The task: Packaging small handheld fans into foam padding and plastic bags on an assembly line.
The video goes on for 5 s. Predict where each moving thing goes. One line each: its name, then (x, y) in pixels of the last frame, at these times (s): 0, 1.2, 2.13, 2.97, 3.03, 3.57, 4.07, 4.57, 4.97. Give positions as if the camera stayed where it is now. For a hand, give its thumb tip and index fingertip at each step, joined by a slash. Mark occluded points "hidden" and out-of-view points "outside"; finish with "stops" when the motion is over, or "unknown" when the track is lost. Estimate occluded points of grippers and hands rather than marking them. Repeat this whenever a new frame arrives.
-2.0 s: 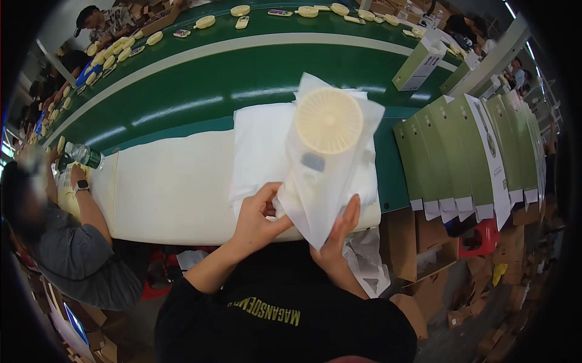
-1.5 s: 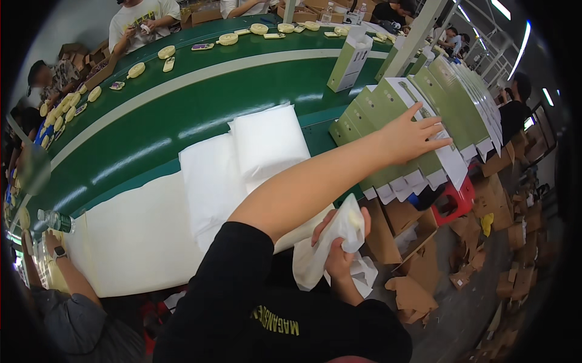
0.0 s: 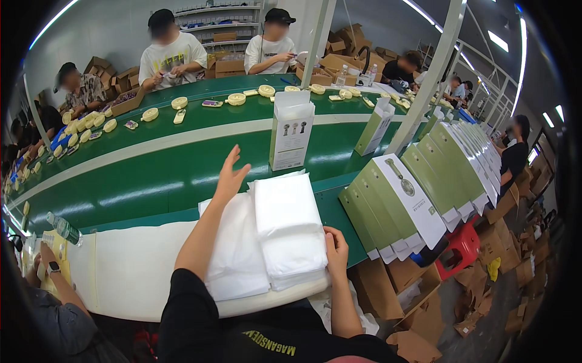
cream handheld fan: hidden hidden hidden (127, 240) (127, 240) (127, 240) (127, 240) (127, 240) (103, 246)
left hand: (248, 167)/(237, 148) (219, 246)/(218, 235) outside outside outside outside (304, 348)/(325, 341) (262, 323)/(267, 323) (96, 265)/(85, 256)
right hand: (329, 234)/(325, 229) (347, 232)/(340, 230) (346, 231)/(340, 227) (344, 228)/(338, 225) unknown

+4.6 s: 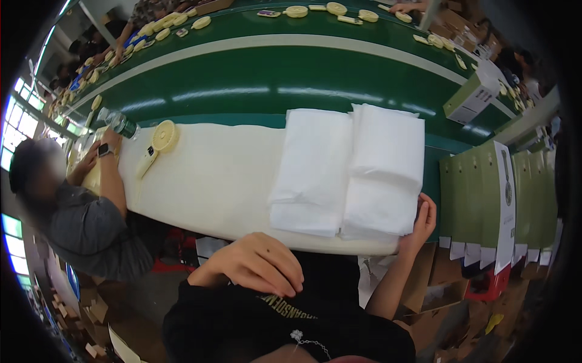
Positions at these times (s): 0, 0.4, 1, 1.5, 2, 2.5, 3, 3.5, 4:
cream handheld fan: (158, 146) (153, 147) (403, 209) (332, 237) (345, 198) (412, 273) (447, 311) (523, 203) hidden
white translucent foam bag: hidden hidden hidden (301, 185) (327, 156) (393, 277) (449, 310) (524, 215) (405, 46)
green and white fan box: (496, 201) (496, 201) (496, 201) (496, 201) (496, 201) (496, 201) (498, 201) (467, 141) (403, 65)
left hand: (282, 286)/(287, 288) (144, 165)/(134, 157) (317, 222)/(316, 213) (309, 207)/(313, 202) (326, 242)/(328, 232) (366, 287)/(360, 284) (477, 222)/(502, 229) (447, 155)/(485, 129) (389, 60)/(384, 29)
right hand: (426, 202)/(421, 195) (431, 202)/(424, 193) (372, 217)/(394, 186) (332, 258)/(326, 226) (333, 221)/(355, 188) (377, 261)/(422, 254) (471, 324)/(484, 305) unknown

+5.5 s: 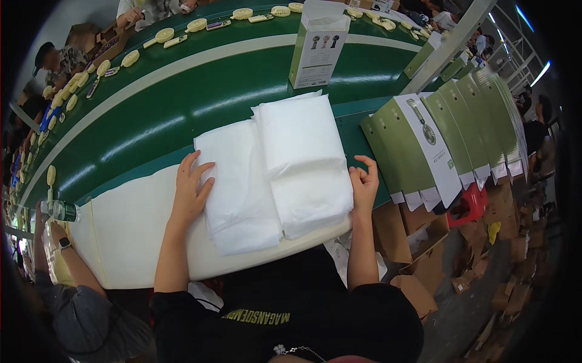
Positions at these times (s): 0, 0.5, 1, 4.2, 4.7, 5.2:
right hand: (350, 168)/(356, 158) (351, 171)/(357, 161) (350, 170)/(355, 161) (328, 196)/(327, 171) (328, 194)/(332, 165) (322, 198)/(327, 168)

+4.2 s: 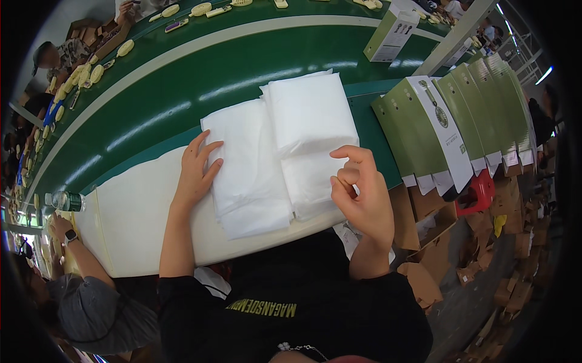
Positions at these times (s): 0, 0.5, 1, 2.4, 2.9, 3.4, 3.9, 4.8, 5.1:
right hand: (336, 182)/(336, 155) (336, 181)/(341, 150) (330, 185)/(335, 153) (306, 210)/(300, 216) (311, 177)/(304, 174) (308, 178)/(316, 178) (299, 199)/(298, 195) (289, 218)/(281, 206) (290, 216)/(279, 207)

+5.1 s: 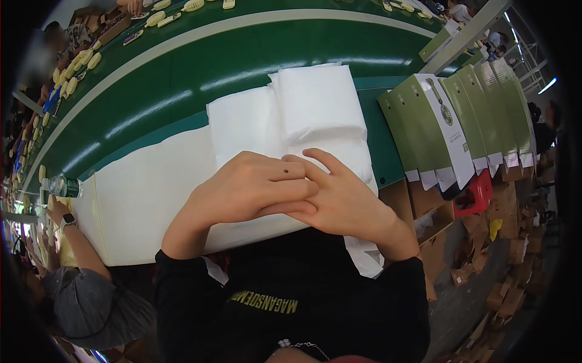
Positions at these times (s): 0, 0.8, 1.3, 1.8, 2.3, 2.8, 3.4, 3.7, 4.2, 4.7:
cream handheld fan: hidden (105, 199) (108, 191) (143, 161) (347, 186) (257, 209) (280, 166) (324, 147) (327, 148) (359, 129)
white translucent foam bag: hidden hidden hidden hidden hidden (247, 154) (254, 153) (325, 112) (334, 113) (354, 105)
thin stack of white foam bags: (246, 139) (246, 139) (246, 139) (246, 139) (246, 139) (246, 139) (235, 176) (242, 169) (241, 170) (240, 164)
left hand: (305, 215)/(307, 193) (304, 184)/(312, 167) (141, 186)/(133, 180) (176, 191)/(180, 183) (269, 203)/(266, 200) (228, 168)/(236, 173) (288, 207)/(286, 206) (284, 237)/(285, 221) (257, 238)/(262, 213) (328, 203)/(318, 159)
right hand: (290, 209)/(279, 198) (293, 185)/(282, 181) (343, 175)/(330, 172) (263, 206)/(265, 171) (364, 209)/(334, 188) (285, 232)/(285, 188) (296, 193)/(303, 153) (319, 172)/(321, 148) (324, 166)/(318, 152) (341, 172)/(339, 155)

